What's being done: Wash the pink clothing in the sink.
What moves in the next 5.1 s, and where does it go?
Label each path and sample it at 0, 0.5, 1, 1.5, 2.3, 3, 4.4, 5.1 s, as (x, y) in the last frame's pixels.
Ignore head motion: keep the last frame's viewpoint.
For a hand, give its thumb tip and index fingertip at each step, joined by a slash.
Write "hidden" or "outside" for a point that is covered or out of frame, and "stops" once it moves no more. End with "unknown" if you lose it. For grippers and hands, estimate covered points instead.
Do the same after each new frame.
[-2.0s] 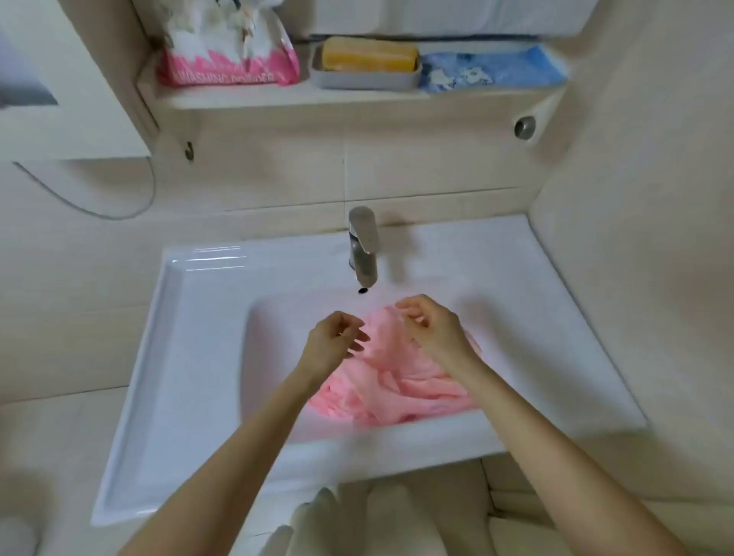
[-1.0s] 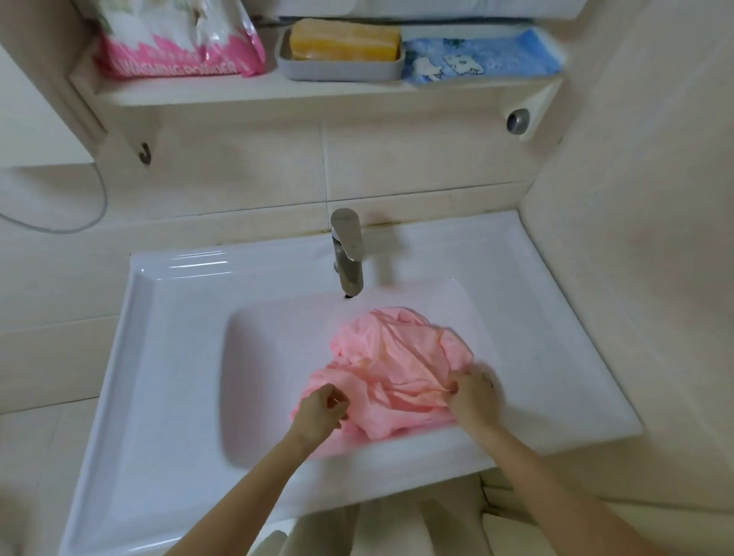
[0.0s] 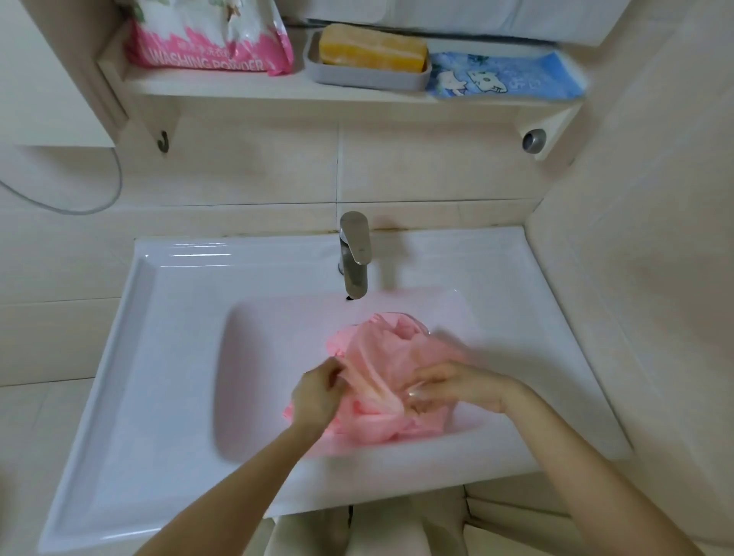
pink clothing: (381, 378) (363, 380) (357, 341) (353, 346) (354, 373) (319, 380) (292, 380) (306, 365)
left hand: (340, 381)/(344, 383) (268, 413)/(264, 411) (241, 304)/(244, 320) (274, 345)/(273, 349) (245, 351)/(261, 360) (212, 411)/(195, 393) (119, 383)/(123, 377) (142, 380)/(164, 359)
right hand: (413, 398)/(398, 391) (430, 368)/(427, 372) (460, 271)/(472, 271) (429, 295)/(430, 292) (417, 334)/(417, 334) (423, 354)/(417, 347) (413, 340)/(414, 343) (437, 330)/(435, 338)

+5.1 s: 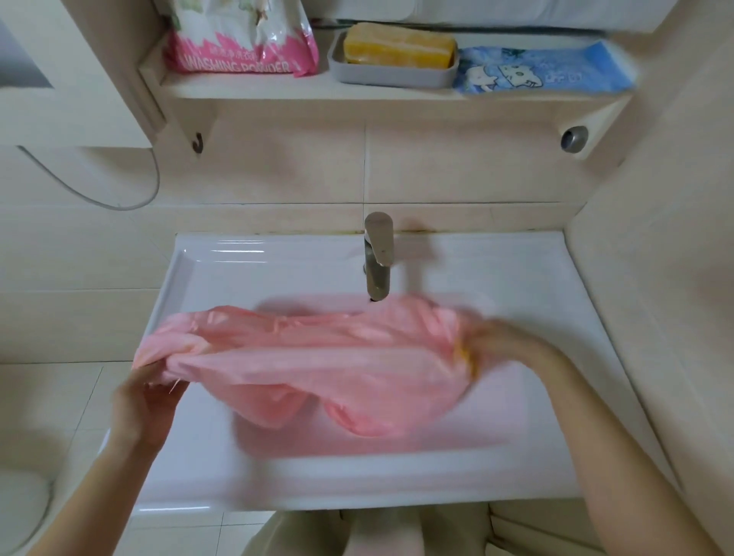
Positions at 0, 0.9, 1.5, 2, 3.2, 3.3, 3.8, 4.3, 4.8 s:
pink clothing: (321, 365) (321, 342) (344, 367) (341, 367) (310, 411) (312, 412) (325, 351) (338, 390) (353, 387)
left hand: (170, 367)/(190, 349) (187, 370)/(184, 352) (200, 361)/(192, 375) (202, 358)/(191, 376) (165, 489)/(159, 477) (163, 489)/(164, 477) (182, 423)/(187, 410) (190, 459)/(210, 435) (238, 436)/(253, 416)
right hand: (460, 337)/(456, 346) (429, 336)/(428, 312) (395, 264)/(391, 258) (378, 238)/(377, 216) (365, 422)/(364, 393) (375, 422)/(380, 412) (412, 396)/(406, 366) (314, 399)/(297, 351) (376, 372)/(368, 367)

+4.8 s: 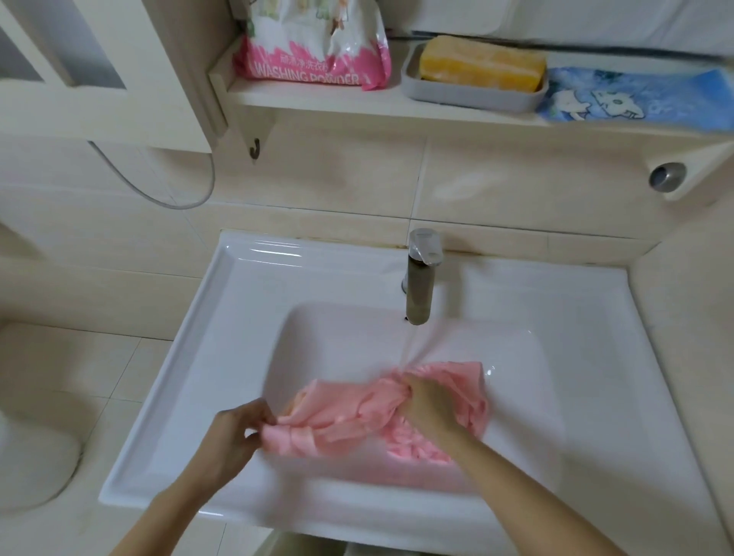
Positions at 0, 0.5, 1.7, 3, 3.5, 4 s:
pink clothing: (378, 410) (408, 414) (359, 404) (355, 392) (365, 399) (360, 397)
left hand: (259, 445)/(276, 430) (356, 444)/(359, 434) (238, 426)/(247, 417) (217, 354)/(211, 370) (226, 382)/(218, 391) (222, 386)/(216, 394)
right hand: (404, 396)/(395, 390) (425, 451)/(449, 408) (397, 421)/(412, 394) (428, 372)/(448, 358) (451, 270)/(466, 264) (472, 240)/(473, 239)

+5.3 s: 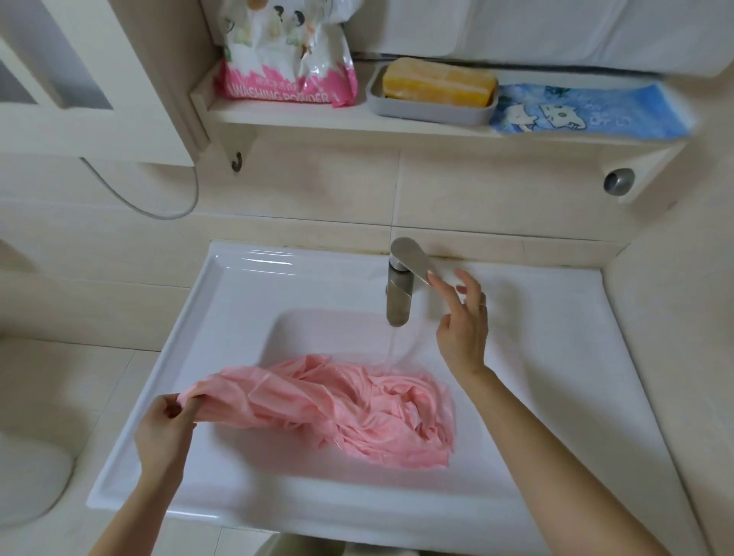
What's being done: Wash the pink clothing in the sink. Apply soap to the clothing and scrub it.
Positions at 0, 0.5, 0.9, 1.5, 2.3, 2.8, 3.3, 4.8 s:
pink clothing: (338, 407) (315, 395) (278, 386) (284, 376) (239, 365) (239, 365) (239, 365) (249, 363)
yellow soap bar: (439, 84) (439, 84) (439, 84) (432, 81) (308, 202) (278, 210) (266, 248) (265, 283)
gray soap dish: (432, 109) (432, 109) (432, 109) (418, 104) (305, 230) (280, 233) (268, 270) (250, 286)
pink and white washing powder pouch: (287, 50) (287, 50) (287, 50) (287, 50) (287, 50) outside outside (337, 245)
left hand: (198, 393)/(191, 401) (208, 343)/(202, 352) (176, 350)/(158, 370) (192, 339)/(181, 355) (253, 205)/(293, 238) (229, 200)/(254, 229) (222, 234)/(244, 265) (173, 325)/(171, 332)
right hand: (457, 323)/(435, 275) (284, 409)/(300, 357) (297, 345)/(310, 323) (385, 126)/(455, 50) (295, 260)/(317, 144) outside/(369, 13) (369, 51)/(370, 11) (266, 300)/(285, 274)

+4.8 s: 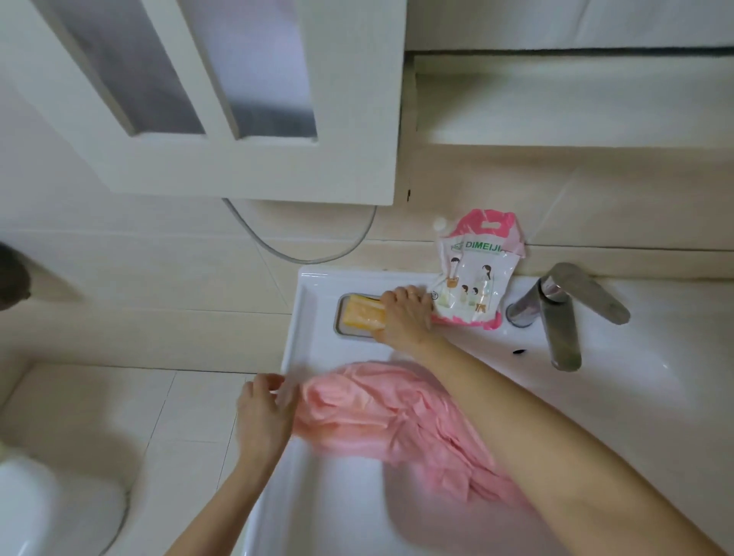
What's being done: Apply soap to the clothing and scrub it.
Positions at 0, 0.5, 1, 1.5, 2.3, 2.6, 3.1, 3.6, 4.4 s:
pink clothing: (401, 424) (405, 433) (411, 442) (430, 433) (430, 439) (426, 443) (410, 448) (406, 449) (420, 445)
yellow soap bar: (369, 313) (378, 299) (407, 384) (359, 448) (378, 442) (344, 504) (338, 414) (340, 391) (332, 473)
left hand: (298, 380)/(285, 383) (307, 401)/(301, 418) (323, 401)/(283, 386) (297, 511)/(310, 498) (282, 543)/(291, 541) outside/(291, 552) outside outside (286, 520)/(300, 522)
right hand: (372, 333)/(387, 300) (375, 320)/(391, 284) (391, 388)/(385, 389) (369, 473)/(341, 438) (383, 467)/(361, 437) (357, 520)/(323, 488) (347, 435)/(315, 415) (345, 420)/(327, 388) (340, 494)/(317, 467)

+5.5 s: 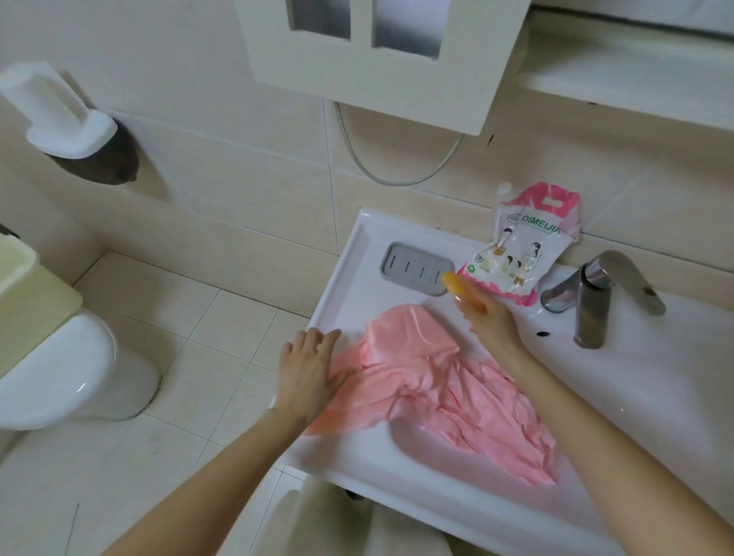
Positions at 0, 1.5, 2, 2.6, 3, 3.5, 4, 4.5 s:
pink clothing: (430, 387) (435, 399) (415, 392) (429, 392) (425, 384) (426, 392) (431, 386) (447, 382)
yellow soap bar: (460, 290) (426, 265) stops
left hand: (348, 370)/(331, 346) (317, 393)/(323, 388) (273, 355)/(288, 342) (340, 408)/(340, 394) (305, 397)/(321, 382) (312, 412)/(321, 401) (368, 370)/(362, 343) (357, 332)/(357, 328)
right hand: (452, 291)/(446, 277) (429, 282)/(424, 250) (389, 406)/(398, 331) (394, 372)/(402, 332) (357, 339)/(369, 326) (325, 380)/(333, 369) (375, 354)/(372, 343) (373, 318)/(376, 333)

